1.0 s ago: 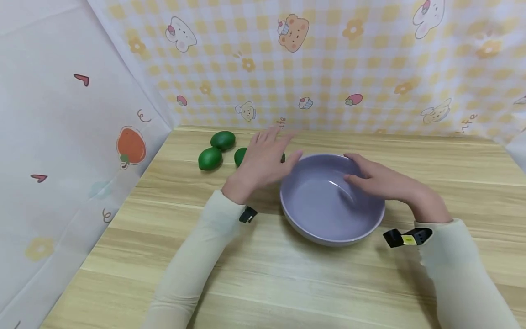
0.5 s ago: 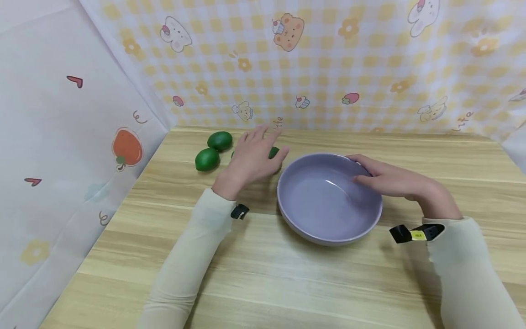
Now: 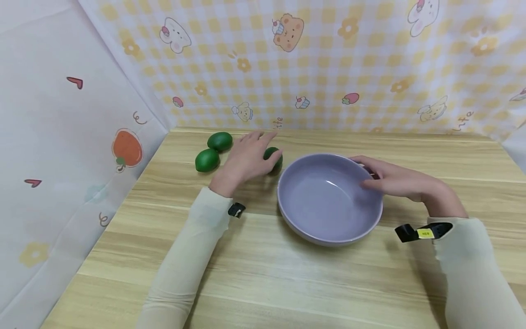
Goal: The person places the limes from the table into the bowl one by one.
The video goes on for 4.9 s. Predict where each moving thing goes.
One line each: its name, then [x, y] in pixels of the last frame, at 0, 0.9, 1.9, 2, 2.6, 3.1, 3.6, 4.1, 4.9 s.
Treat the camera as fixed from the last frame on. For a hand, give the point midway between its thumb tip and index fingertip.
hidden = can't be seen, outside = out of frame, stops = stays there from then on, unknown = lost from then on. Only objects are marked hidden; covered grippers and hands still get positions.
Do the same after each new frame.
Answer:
green lime: [273, 157] [274, 159] [275, 160] [276, 160] [279, 159] [282, 156] [282, 151] [283, 147] [292, 144]
left hand: [276, 141] [279, 157] [278, 158] [277, 159] [279, 159] [284, 155] [284, 150] [285, 147] [293, 144]

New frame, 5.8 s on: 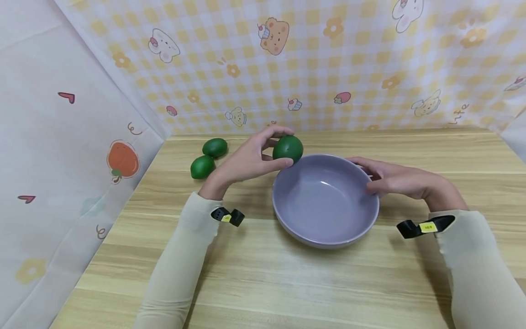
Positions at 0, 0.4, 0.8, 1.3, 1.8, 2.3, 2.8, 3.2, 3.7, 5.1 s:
green lime: [288, 151] [293, 152] [297, 157] [299, 160] [303, 162] [306, 168] [309, 168] [310, 172] [310, 170] [303, 220]
left hand: [291, 148] [296, 150] [303, 155] [307, 157] [311, 161] [314, 166] [316, 169] [319, 171] [320, 168] [313, 163]

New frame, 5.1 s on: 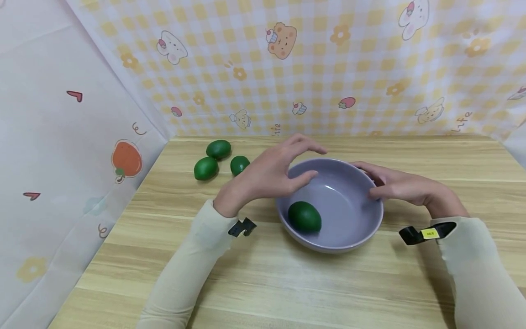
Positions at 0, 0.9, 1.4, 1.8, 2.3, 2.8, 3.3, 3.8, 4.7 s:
left hand: [318, 165] [294, 157] [279, 152] [273, 153] [268, 158] [261, 160] [256, 164] [250, 166] [249, 171]

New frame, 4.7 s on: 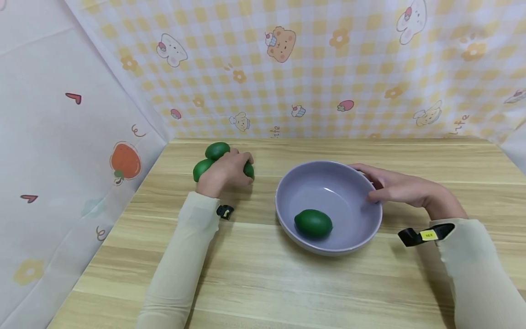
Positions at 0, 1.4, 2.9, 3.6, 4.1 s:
green lime: [247, 170] [255, 160] [264, 157] [267, 157] [271, 157]
left hand: [249, 173] [259, 162] [268, 153] [271, 152] [276, 153]

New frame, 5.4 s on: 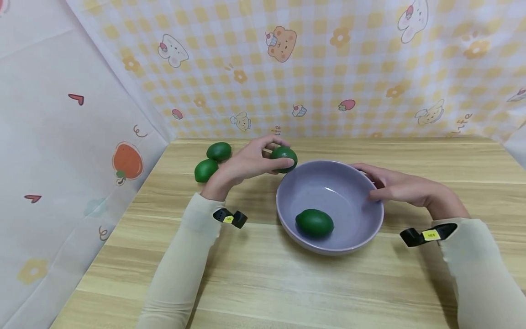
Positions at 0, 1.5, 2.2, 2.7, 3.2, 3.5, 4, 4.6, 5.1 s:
green lime: [284, 160] [298, 161] [304, 163] [306, 164] [309, 165] [309, 166] [310, 168] [316, 194] [316, 194]
left hand: [288, 155] [302, 157] [309, 158] [313, 162] [316, 167] [317, 169] [318, 171] [316, 168] [314, 167]

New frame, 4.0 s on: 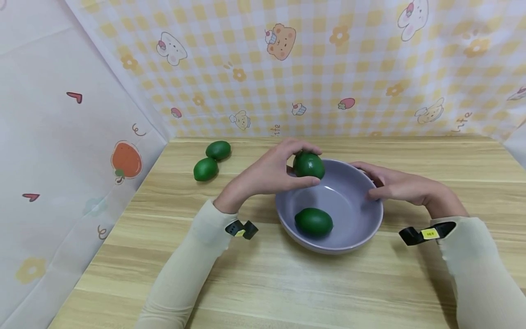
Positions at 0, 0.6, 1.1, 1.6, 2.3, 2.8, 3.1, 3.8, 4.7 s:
green lime: [309, 167] [316, 193] stops
left hand: [317, 170] [315, 167] [313, 166] [308, 164] [295, 161] [289, 159] [284, 157] [278, 156] [266, 151]

